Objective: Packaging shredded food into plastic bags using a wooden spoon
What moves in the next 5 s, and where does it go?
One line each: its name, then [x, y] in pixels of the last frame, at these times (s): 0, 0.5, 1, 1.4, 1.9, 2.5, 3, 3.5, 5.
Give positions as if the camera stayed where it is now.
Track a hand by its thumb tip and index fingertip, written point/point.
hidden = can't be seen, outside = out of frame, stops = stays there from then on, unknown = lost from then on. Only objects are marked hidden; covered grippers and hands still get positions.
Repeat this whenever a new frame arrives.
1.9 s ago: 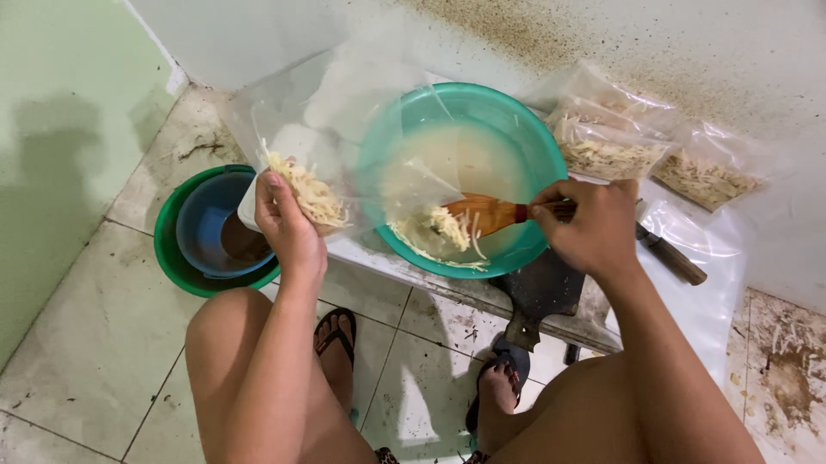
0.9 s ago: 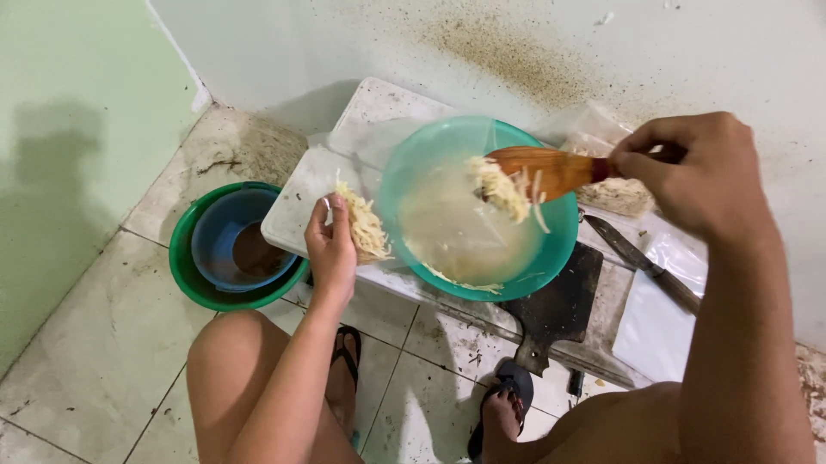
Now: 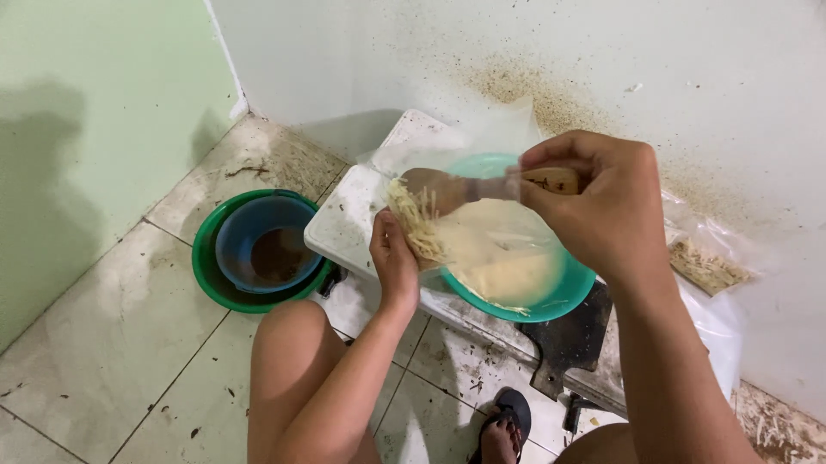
wooden spoon: [483, 188] [507, 194] [519, 208] [532, 206] [674, 209] [560, 221] [553, 202] [533, 240] [541, 265]
clear plastic bag of shredded food: [441, 200] [443, 198] [449, 199] [453, 199] [451, 204] [407, 171] [390, 164] [417, 171] [436, 173]
left hand: [384, 219]/[405, 215] [389, 218]/[417, 221] [397, 221]/[417, 232] [407, 218]/[424, 222] [403, 215]/[413, 226] [368, 197]/[377, 185] [362, 180]/[365, 168] [375, 185]/[385, 170] [388, 190]/[408, 188]
right hand: [518, 191]/[522, 164] [545, 195]/[556, 174] [562, 209]/[575, 186] [578, 201]/[592, 187] [764, 227]/[764, 224] [587, 236]/[580, 219] [577, 216]/[570, 206] [554, 242]/[553, 242] [563, 266]/[555, 266]

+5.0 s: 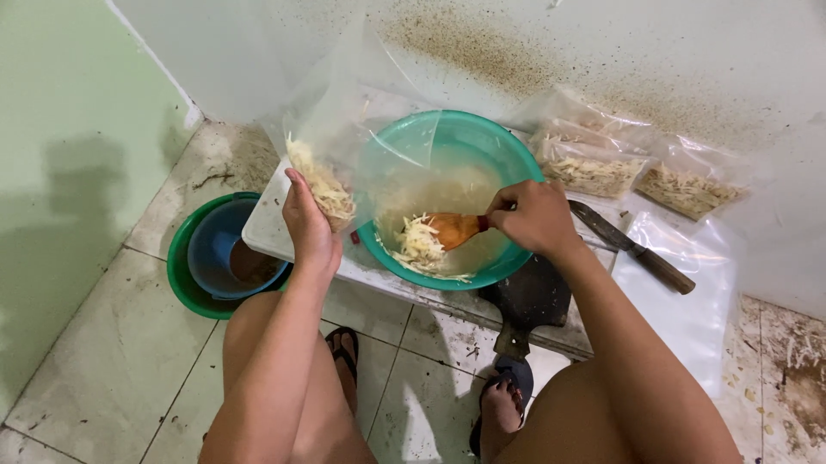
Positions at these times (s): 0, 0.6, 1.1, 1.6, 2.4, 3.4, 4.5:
wooden spoon: [475, 224] [476, 237] [473, 237] [489, 217] [508, 208] [521, 202] [560, 190]
clear plastic bag of shredded food: [341, 148] [343, 151] [338, 151] [328, 153] [327, 154] [321, 164] [334, 193]
left hand: [286, 176]/[318, 169] [290, 172]/[320, 169] [282, 177]/[314, 170] [276, 180]/[308, 171] [274, 184]/[309, 176] [270, 189]/[299, 179] [290, 214]/[296, 198]
right hand: [496, 222]/[491, 223] [506, 230]/[499, 233] [502, 229]/[494, 234] [517, 215]/[508, 216] [542, 206]/[531, 205] [555, 201]/[544, 199] [587, 189]/[587, 183]

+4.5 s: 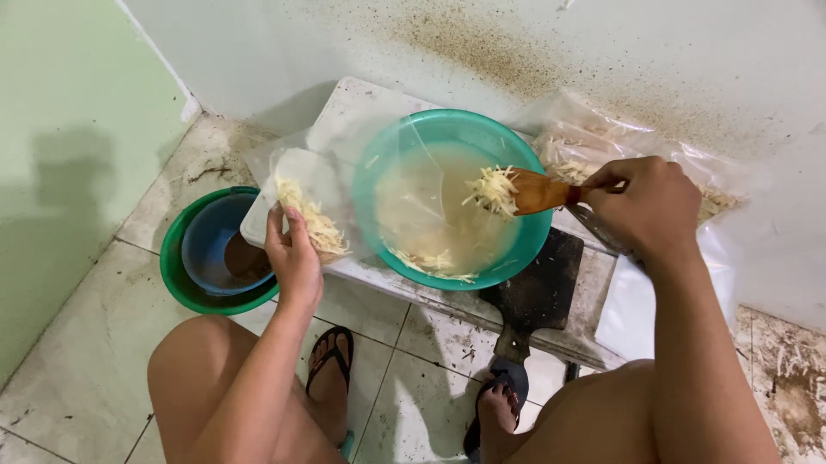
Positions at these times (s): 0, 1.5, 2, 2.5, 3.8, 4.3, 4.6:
wooden spoon: [563, 193] [349, 178] [323, 183] [324, 179] [371, 186] [560, 123] [531, 182]
clear plastic bag of shredded food: [336, 191] [347, 199] [343, 195] [339, 196] [356, 198] [349, 191] [347, 186]
left hand: [291, 211]/[296, 195] [291, 227]/[299, 215] [298, 223]/[305, 204] [294, 223]/[314, 206] [314, 222]/[309, 199] [299, 211]/[304, 197] [295, 208]/[305, 194]
right hand: [591, 194]/[590, 188] [374, 188]/[374, 152] [361, 183]/[351, 144] [361, 188]/[360, 136] [404, 191]/[407, 158] [647, 129]/[651, 111] [587, 173]/[586, 166]

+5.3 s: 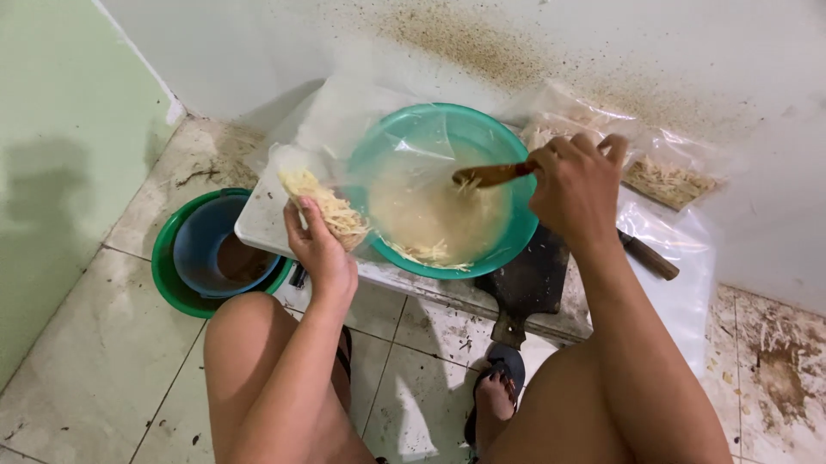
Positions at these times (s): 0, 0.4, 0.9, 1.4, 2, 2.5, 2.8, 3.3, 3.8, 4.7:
wooden spoon: [514, 171] [521, 156] [506, 199] [485, 226] [492, 215] [481, 232] [486, 234] [521, 174] [491, 205] [474, 233]
clear plastic bag of shredded food: [348, 174] [341, 175] [336, 171] [330, 170] stops
right hand: [540, 166]/[535, 164] [538, 153]/[535, 151] [524, 194]/[526, 196] [505, 220]/[505, 219] [511, 211]/[516, 210] [502, 227]/[502, 223] [507, 228]/[506, 224] [540, 173]/[538, 170] [510, 205]/[509, 203] [497, 233]/[493, 228]

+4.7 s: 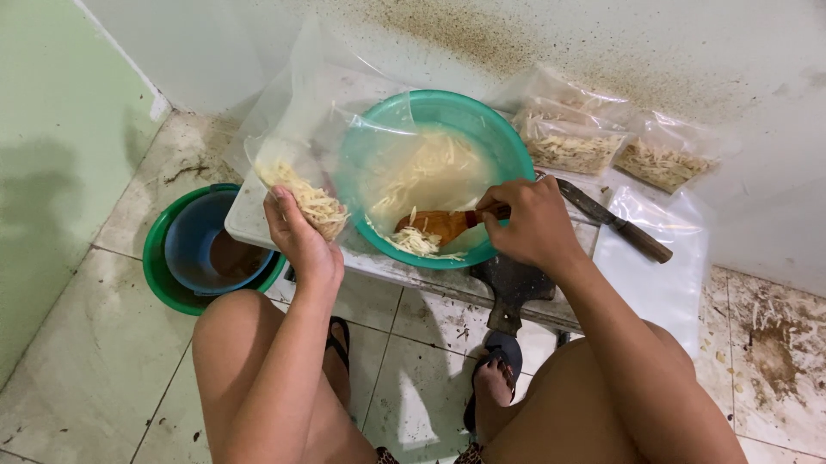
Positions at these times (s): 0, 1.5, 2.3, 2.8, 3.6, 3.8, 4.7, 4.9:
wooden spoon: [465, 220] [480, 203] [544, 173] [567, 165] [565, 158] [537, 165] [365, 177] [361, 186]
clear plastic bag of shredded food: [316, 157] [334, 174] [349, 193] [364, 199] [375, 203] [377, 202] [360, 200] [361, 197]
left hand: [272, 186]/[282, 182] [299, 203]/[291, 185] [304, 196]/[293, 186] [321, 198]/[304, 189] [339, 202]/[321, 192] [339, 205]/[319, 191] [318, 212]/[303, 193] [320, 214]/[308, 196]
right hand: [489, 220]/[484, 215] [502, 195]/[500, 192] [577, 172]/[570, 171] [600, 166]/[590, 165] [593, 169]/[590, 165] [562, 171]/[560, 165] [410, 179]/[413, 137] [410, 186]/[406, 146]

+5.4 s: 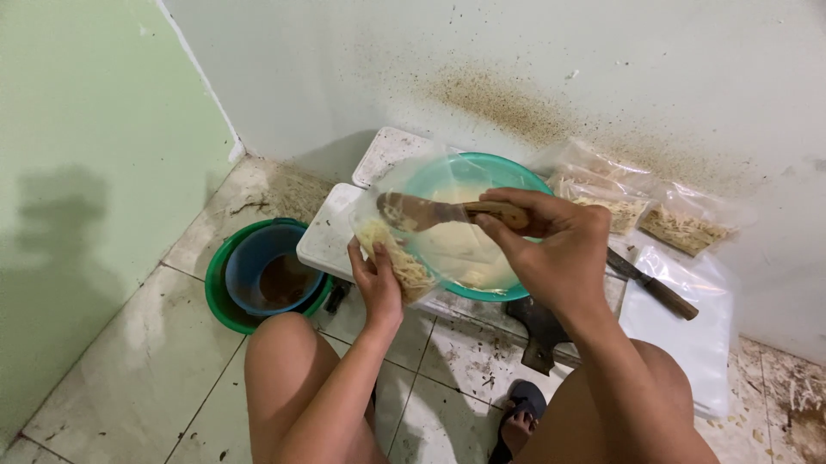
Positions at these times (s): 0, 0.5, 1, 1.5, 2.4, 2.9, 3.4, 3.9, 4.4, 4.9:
wooden spoon: [448, 213] [451, 226] [473, 223] [588, 184] [514, 201] [485, 224] [471, 244] [482, 256] stops
clear plastic bag of shredded food: [413, 235] [413, 234] [418, 235] [401, 232] [385, 221] [376, 219] stops
left hand: [374, 244]/[360, 231] [375, 240]/[377, 231] [384, 243]/[373, 228] [357, 236]/[362, 231] [347, 231]/[359, 228] [339, 230]/[356, 225] stops
right hand: [483, 219]/[492, 187] [494, 236]/[504, 207] [516, 224]/[531, 197] [657, 198]/[660, 185] [537, 218]/[530, 203] [507, 227]/[499, 230] [500, 245]/[489, 247] [515, 256]/[505, 256] [527, 257]/[511, 251] [522, 258]/[508, 252]

